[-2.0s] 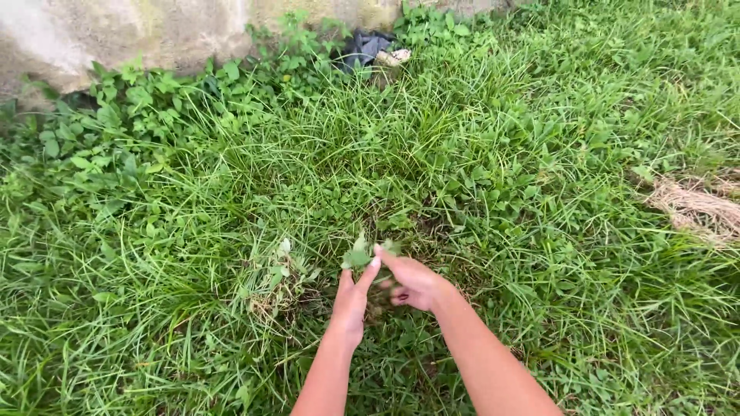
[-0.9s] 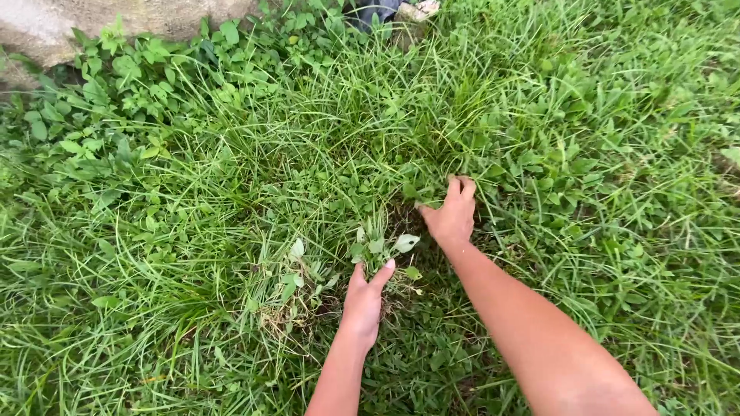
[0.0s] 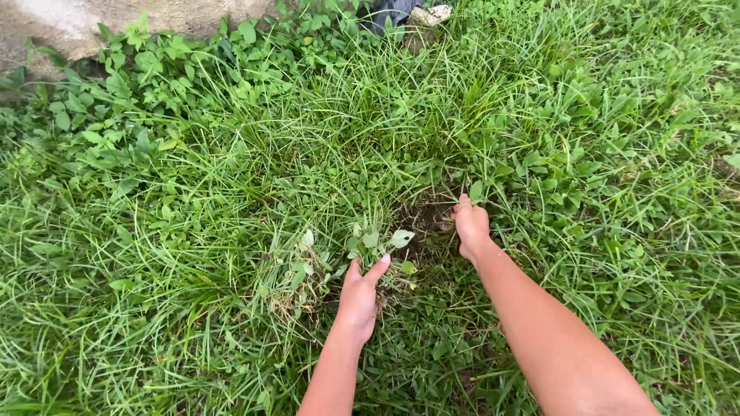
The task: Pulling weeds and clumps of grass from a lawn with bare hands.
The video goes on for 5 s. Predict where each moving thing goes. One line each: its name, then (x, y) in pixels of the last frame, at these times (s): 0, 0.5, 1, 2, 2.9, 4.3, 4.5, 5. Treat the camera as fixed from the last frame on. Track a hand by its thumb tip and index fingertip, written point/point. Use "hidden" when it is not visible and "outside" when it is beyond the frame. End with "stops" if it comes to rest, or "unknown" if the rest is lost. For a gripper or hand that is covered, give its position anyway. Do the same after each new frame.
bunch of leafy weeds and grass: (373, 250) (391, 275) (349, 293) (349, 311) (343, 307) (384, 290) stops
left hand: (389, 260)/(358, 257) (406, 288)/(379, 269) (367, 317)/(354, 303) (361, 344)/(349, 332) (361, 343)/(354, 313) (407, 309)/(367, 303) (404, 306)/(366, 304) (403, 304)/(368, 305)
right hand: (465, 196)/(454, 209) (405, 274)/(390, 279) (459, 252)/(453, 239) (427, 271)/(416, 275) (470, 291)/(465, 291) (436, 240)/(433, 249) (438, 238)/(435, 248) (484, 241)/(467, 250)

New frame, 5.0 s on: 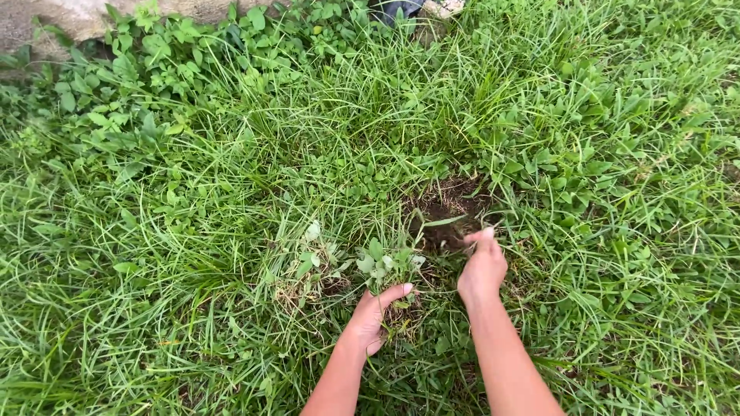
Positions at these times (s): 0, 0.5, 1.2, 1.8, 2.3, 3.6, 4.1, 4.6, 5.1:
bunch of leafy weeds and grass: (388, 275) (382, 269) (279, 244) (259, 273) (263, 282) stops
left hand: (407, 288)/(372, 290) (399, 287)/(355, 275) (287, 258)/(284, 236) (213, 262)/(228, 254) (396, 219)/(389, 197) (357, 225)/(356, 216) (331, 243)/(338, 238) (326, 241)/(338, 236) (322, 235)/(342, 227)
right hand: (488, 232)/(472, 240) (441, 252)/(427, 265) (320, 239)/(311, 226) (296, 266)/(287, 263) (420, 209)/(416, 196) (418, 189)/(420, 195) (407, 197)/(409, 194) (379, 219)/(385, 205) (384, 202)/(383, 214)

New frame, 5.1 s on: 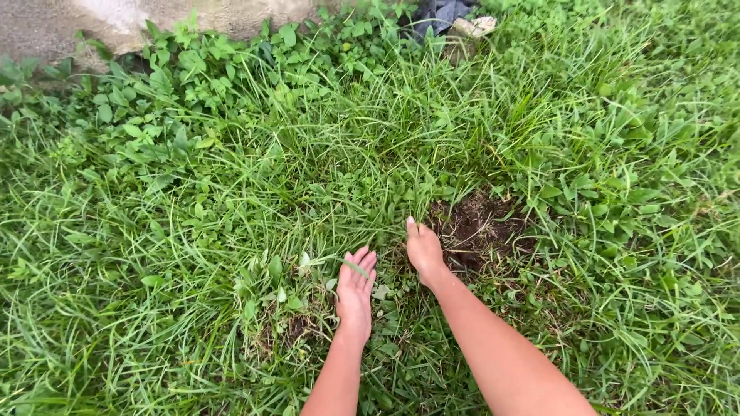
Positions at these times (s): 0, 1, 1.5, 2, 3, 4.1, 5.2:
tuft of grass with roots: hidden (448, 339) (449, 312) (495, 309) hidden hidden hidden
bunch of weeds with soil-covered roots: hidden hidden hidden hidden hidden (550, 263) (545, 316)
left hand: (346, 255)/(367, 246) (381, 291)/(392, 281) (409, 302)/(422, 291) (391, 289)/(408, 278) (325, 311)/(318, 288) (539, 244)/(547, 262) (492, 292)/(513, 310)
right hand: (411, 220)/(409, 232) (424, 382)/(429, 306) (439, 322)/(444, 325) (524, 309)/(501, 317) (467, 270)/(458, 260) (641, 260)/(619, 253) (643, 261)/(625, 252)

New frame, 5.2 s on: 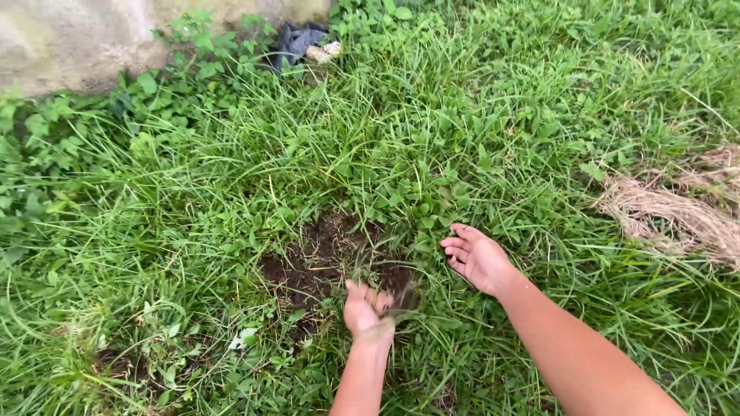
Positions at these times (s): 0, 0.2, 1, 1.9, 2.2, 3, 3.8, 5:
bunch of weeds with soil-covered roots: (391, 295) (345, 362) (394, 326) (395, 287) (378, 293) (374, 273) (376, 273) (359, 272)
left hand: (346, 283)/(361, 295) (296, 337)/(309, 359) (360, 284)/(376, 295) (373, 273)/(389, 268) (380, 274)/(374, 264) (377, 278)/(373, 266) (377, 279)/(356, 267) (358, 272)/(350, 265)
right hand: (460, 230)/(450, 225) (460, 234)/(452, 232) (446, 240)/(450, 249) (408, 246)/(392, 258) (374, 262)/(364, 266) (403, 234)/(424, 199) (449, 195)/(441, 195) (399, 230)/(409, 217)

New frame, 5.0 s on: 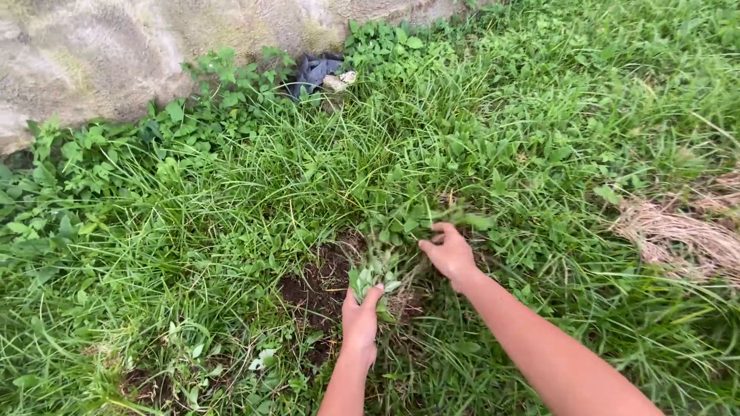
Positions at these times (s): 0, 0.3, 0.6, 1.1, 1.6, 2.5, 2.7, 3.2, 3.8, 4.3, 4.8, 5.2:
bunch of weeds with soil-covered roots: (380, 287) (380, 283) (382, 281) (378, 280) (377, 280) (389, 292) (369, 294) (190, 307) stops
left hand: (380, 287)/(371, 279) (380, 279)/(375, 271) (383, 275)/(378, 271) (377, 276)/(375, 271) (377, 275)/(374, 274) (376, 297)/(376, 289) (348, 299)/(348, 286) (141, 308)/(97, 304) (137, 308)/(140, 308) (332, 294)/(333, 289) (339, 248)/(341, 248) (323, 246)/(324, 247)
right hand: (419, 245)/(428, 232) (395, 239)/(416, 205) (397, 209)/(408, 195) (427, 192)/(422, 201) (445, 199)/(438, 202) (399, 259)/(403, 274) (356, 269)/(360, 288) (137, 289)/(179, 295) (216, 284)/(221, 283) (407, 256)/(400, 251) (394, 245)/(392, 229) (404, 224)/(398, 212)

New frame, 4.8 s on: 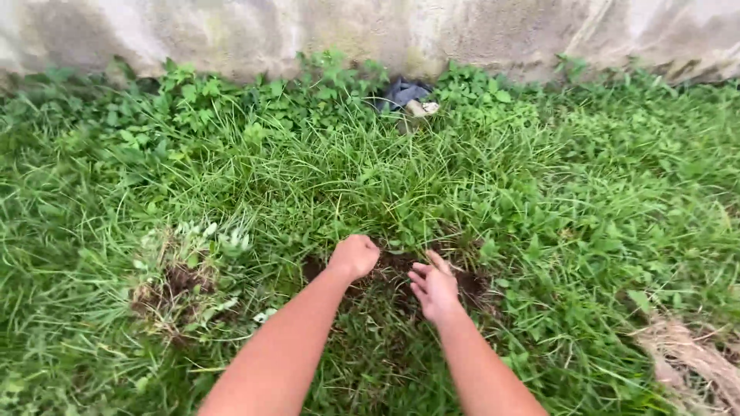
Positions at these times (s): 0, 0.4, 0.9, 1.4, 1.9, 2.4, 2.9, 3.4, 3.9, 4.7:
small leafy weed clump: hidden hidden (444, 238) (432, 220) (436, 235) (431, 246) (434, 235) (444, 247) (436, 245) (429, 252)
handful of green grass: hidden hidden hidden hidden hidden hidden hidden hidden (419, 206) (389, 229)
left hand: (374, 251)/(375, 252) (359, 244)/(359, 246) (374, 223)/(379, 215) (372, 220)/(378, 213) (373, 222)/(379, 217) (371, 206)/(380, 205) (455, 314)/(454, 324) (445, 253)/(453, 275) (424, 216)/(420, 191) (378, 226)/(381, 224)
right hand: (422, 269)/(425, 255) (438, 256)/(436, 243) (410, 258)/(437, 253) (413, 218)/(426, 228) (437, 231)/(431, 234) (441, 234)/(434, 231) (438, 222)/(429, 221) (446, 233)/(436, 230) (436, 230)/(440, 237) (435, 234)/(432, 240)

